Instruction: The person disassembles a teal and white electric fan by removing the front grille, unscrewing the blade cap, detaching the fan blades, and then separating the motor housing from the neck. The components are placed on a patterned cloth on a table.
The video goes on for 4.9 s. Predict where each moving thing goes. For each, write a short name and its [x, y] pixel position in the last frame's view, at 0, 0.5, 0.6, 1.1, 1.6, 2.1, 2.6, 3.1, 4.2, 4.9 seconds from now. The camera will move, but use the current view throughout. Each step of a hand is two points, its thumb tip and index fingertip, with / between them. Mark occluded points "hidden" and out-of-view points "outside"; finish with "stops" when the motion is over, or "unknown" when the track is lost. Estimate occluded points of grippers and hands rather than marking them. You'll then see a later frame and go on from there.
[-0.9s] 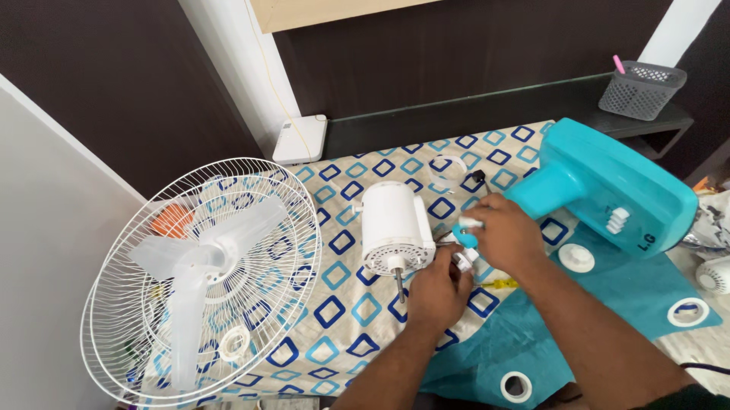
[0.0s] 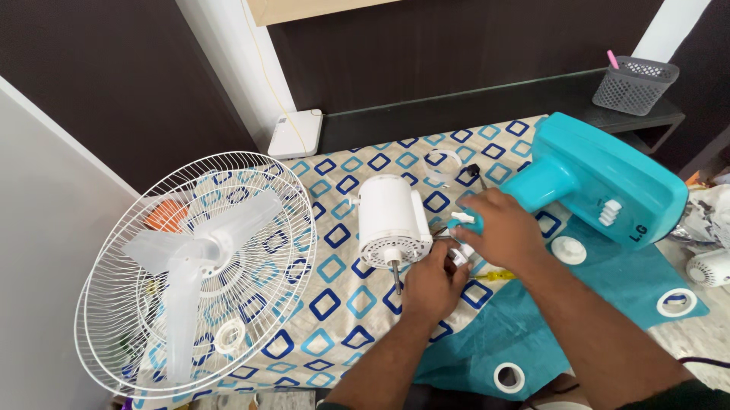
right hand: [463, 231]/[464, 207] [461, 226]/[466, 203] [470, 224]/[460, 215] [479, 223]/[463, 220] [480, 223]/[464, 225] [476, 220]/[460, 216] [470, 226]/[459, 213] [454, 233]/[470, 204] [483, 227]/[476, 230] [474, 233]/[462, 231]

